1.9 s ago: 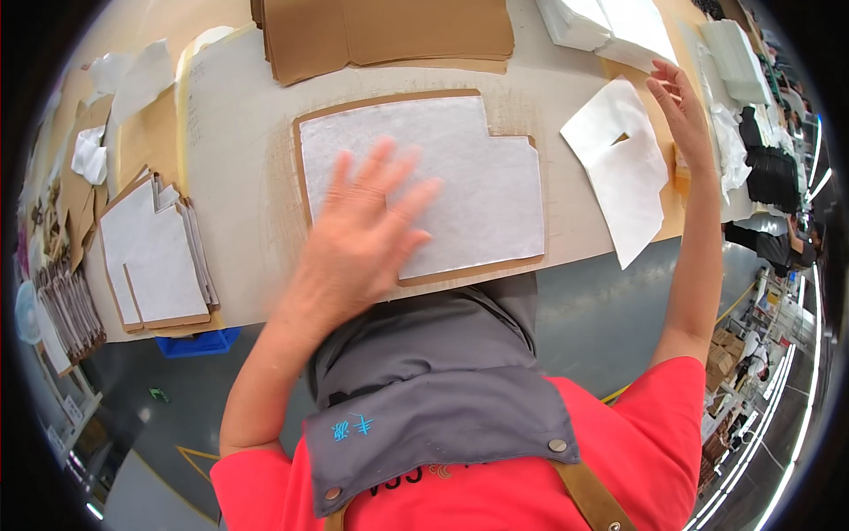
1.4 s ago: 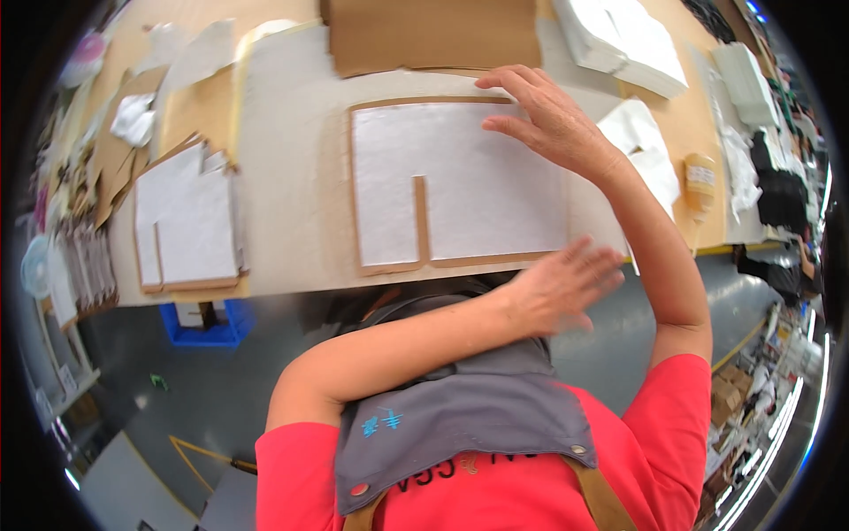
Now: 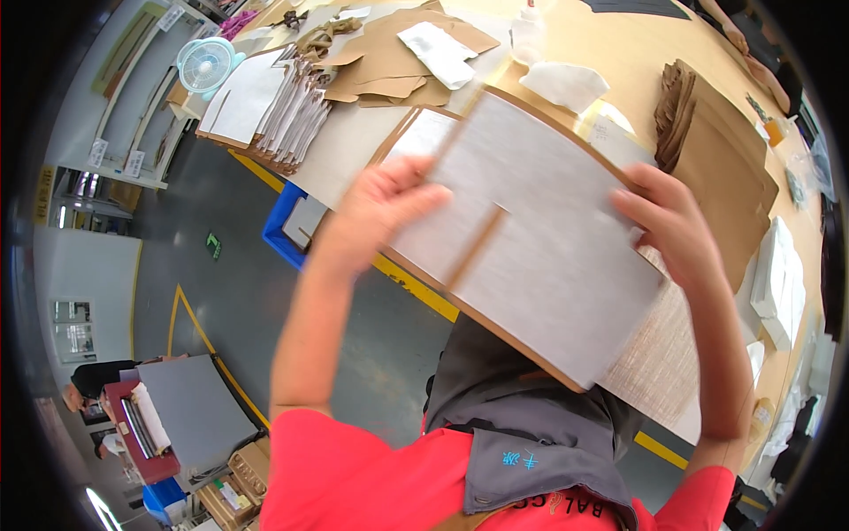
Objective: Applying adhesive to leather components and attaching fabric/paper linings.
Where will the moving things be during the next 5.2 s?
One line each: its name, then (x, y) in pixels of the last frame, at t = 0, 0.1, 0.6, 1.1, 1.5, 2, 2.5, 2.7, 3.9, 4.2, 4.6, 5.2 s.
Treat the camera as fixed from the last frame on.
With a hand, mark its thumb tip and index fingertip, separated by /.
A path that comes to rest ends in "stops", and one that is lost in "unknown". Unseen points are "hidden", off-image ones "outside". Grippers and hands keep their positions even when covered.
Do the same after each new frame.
leather panel with white lining: (524, 236) (480, 199) (456, 188) stops
brown leather panel: (723, 186) (723, 186) (715, 183) (722, 195) (726, 203) (735, 207) (785, 304) (728, 287) (651, 333) (643, 336) stops
glue squeeze bottle: (761, 418) (761, 418) (761, 418) (761, 418) (761, 418) (761, 418) (761, 418) (761, 418) (753, 415) (769, 448) (766, 404) (701, 316)
left hand: (445, 196)/(451, 166) (391, 148)/(397, 129) (405, 147)/(405, 127) (586, 185)/(593, 168) (639, 197)/(640, 191) (682, 174)/(672, 182) (761, 302)/(778, 285) (722, 289)/(742, 263) (624, 377)/(657, 330) (604, 405)/(640, 358) (628, 339)/(646, 284) (609, 330)/(626, 292)
right hand: (616, 192)/(612, 194) (545, 151)/(547, 156) (663, 224)/(668, 221) (666, 229)/(667, 236) (655, 229)/(659, 230) (692, 228)/(695, 222) (783, 301)/(791, 280) (762, 329)/(756, 310) (755, 402)/(759, 399) (784, 447)/(781, 433) (771, 436)/(775, 390) (659, 349)/(724, 302)

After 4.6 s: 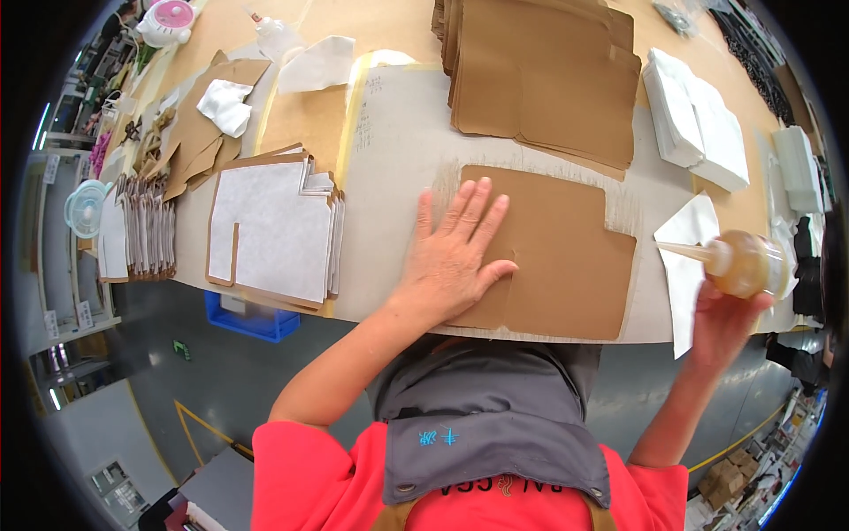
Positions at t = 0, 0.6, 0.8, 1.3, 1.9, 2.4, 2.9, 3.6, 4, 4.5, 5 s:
glue squeeze bottle: (740, 263) (581, 219) (578, 219) (616, 241) (669, 265) (685, 268) (695, 299) (693, 340) (682, 373) (657, 365) (631, 329)
left hand: (513, 271)/(504, 205) (483, 274)/(478, 228) (484, 274)/(479, 228) (482, 274)/(477, 228) (472, 274)/(470, 231) (466, 267)/(466, 228) (461, 262)/(464, 227) (459, 255)/(462, 220) stops
right hand: (763, 301)/(746, 241) (531, 276)/(604, 179) (526, 272)/(590, 179) (561, 287)/(641, 196) (634, 290)/(698, 233) (676, 281)/(711, 245) (684, 311)/(720, 275) (691, 354)/(721, 320) (680, 390)/(708, 355) (668, 385)/(675, 347) (662, 356)/(644, 303)

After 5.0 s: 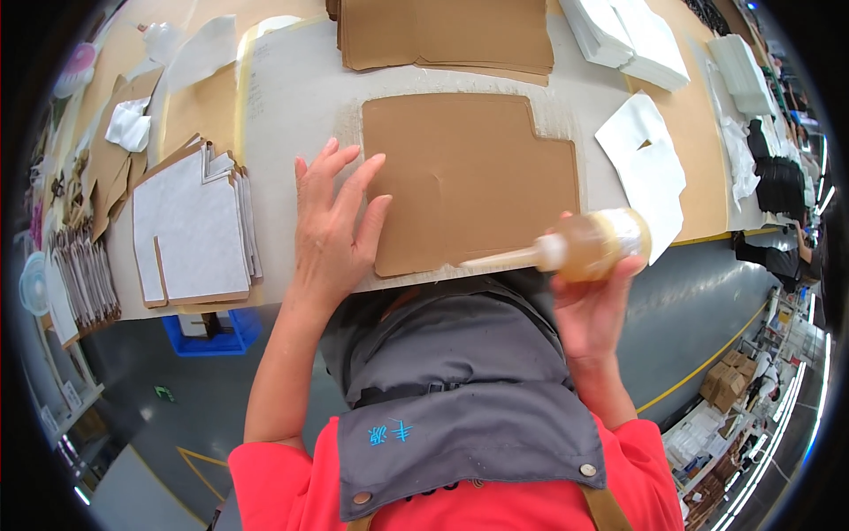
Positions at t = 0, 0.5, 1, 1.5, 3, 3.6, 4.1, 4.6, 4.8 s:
glue squeeze bottle: (594, 244) (548, 182) (583, 177) (586, 248) (563, 236) (542, 147) (488, 73) (501, 156) (498, 195)
left hand: (379, 197)/(379, 160) (373, 217)/(383, 193) (372, 218)/(382, 194) (372, 215)/(381, 191) (366, 219)/(381, 193) (345, 210)/(358, 183) (349, 213)/(364, 187) (343, 211)/(358, 185) (343, 211)/(356, 183)
right hand: (638, 265)/(603, 214) (537, 237)/(575, 139) (597, 208)/(614, 145) (592, 286)/(600, 203) (587, 270)/(579, 190) (592, 162)/(543, 127) (530, 79)/(509, 64) (537, 165)/(520, 124) (535, 215)/(518, 153)

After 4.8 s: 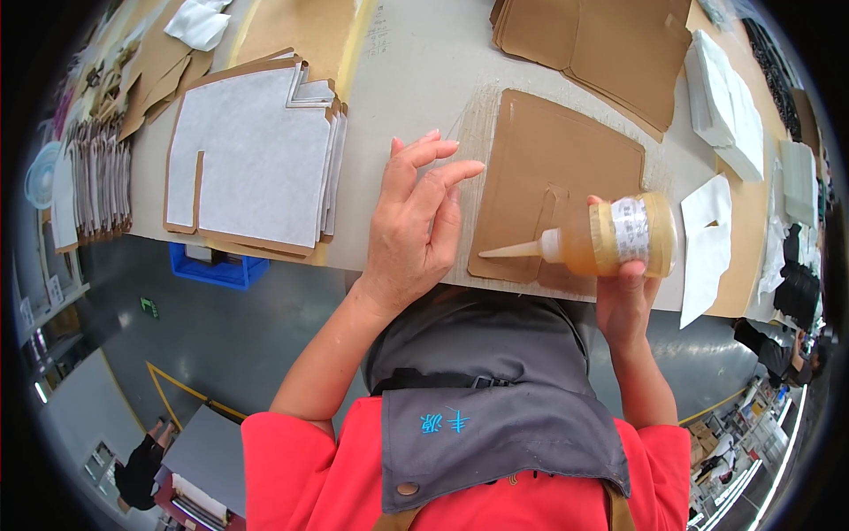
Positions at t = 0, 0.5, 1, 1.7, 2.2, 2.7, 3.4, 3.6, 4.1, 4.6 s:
glue squeeze bottle: (614, 238) (697, 250) (744, 243) (751, 250) stops
white notched lining sheet: (706, 243) (706, 243) (706, 243) (721, 260) (806, 286) (633, 190) (585, 210) stops
left hand: (446, 191)/(474, 168) (435, 194)/(463, 174) (430, 197)/(461, 171) (694, 205)/(708, 170) (793, 281)/(771, 280) (589, 163)/(576, 128) (528, 178)/(524, 141) (525, 174)/(522, 137) (526, 181)/(519, 149) (519, 182)/(508, 115)
right hand: (641, 269)/(625, 196) (730, 274)/(692, 222) (739, 229)/(764, 230) (729, 216)/(729, 214) (775, 320)/(776, 268) (680, 266)/(661, 238) (646, 249)/(639, 228) (643, 246)/(636, 227) stops

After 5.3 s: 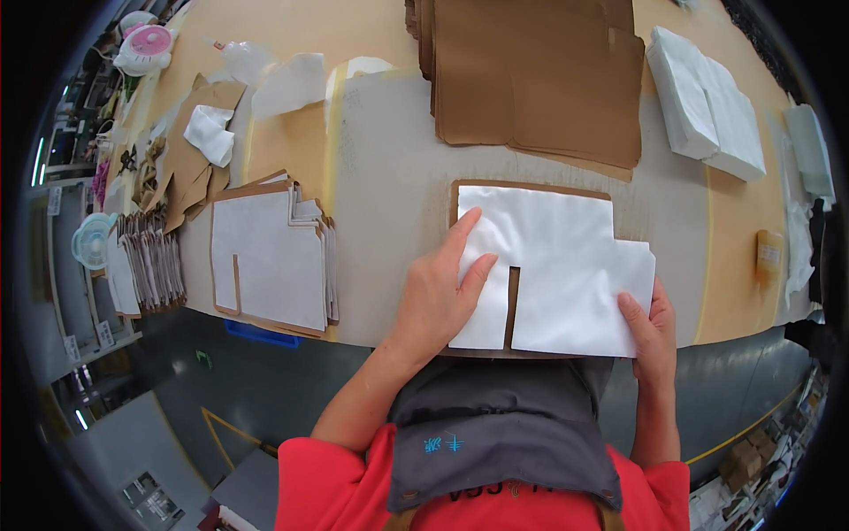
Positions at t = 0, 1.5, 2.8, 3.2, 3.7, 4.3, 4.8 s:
white notched lining sheet: (550, 269) (556, 269) (537, 270) (537, 270) (537, 270) (538, 268) (530, 266)
left hand: (491, 260)/(474, 212) (555, 286)/(571, 248) (587, 301)/(614, 263) (518, 240)/(518, 181) (498, 257)/(481, 187) (424, 252)/(409, 203) (440, 249)/(440, 205)
right hand: (622, 293)/(622, 273) (627, 307)/(645, 276) (585, 363)/(621, 290) (537, 250)/(559, 184) (569, 278)/(612, 203) (501, 202)/(507, 194) (514, 202)/(509, 199)

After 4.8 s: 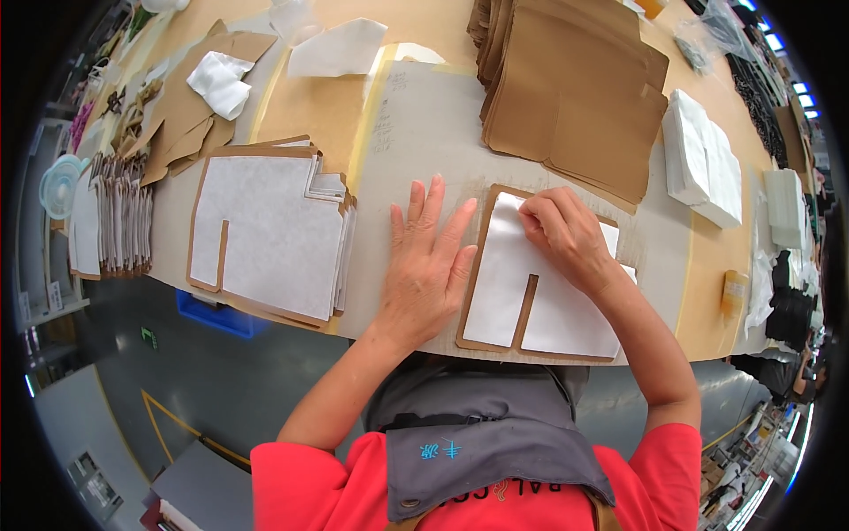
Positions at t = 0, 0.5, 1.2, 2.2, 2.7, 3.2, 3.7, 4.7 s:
white notched lining sheet: (547, 276) (546, 272) (564, 300) (689, 281) (697, 297) stops
left hand: (463, 249)/(471, 206) (509, 245)/(502, 215) (509, 245)/(501, 212) (518, 289)/(549, 256) (577, 375)/(607, 336) (561, 230)/(578, 186) (512, 239)/(518, 183) (599, 361)/(620, 307)
right hand: (533, 216)/(533, 213) (537, 234)/(544, 220) (601, 304)/(603, 305) (722, 244)/(729, 222) (673, 259)/(685, 229) (631, 233)/(634, 210) (592, 206)/(604, 202) (596, 211)/(600, 203)

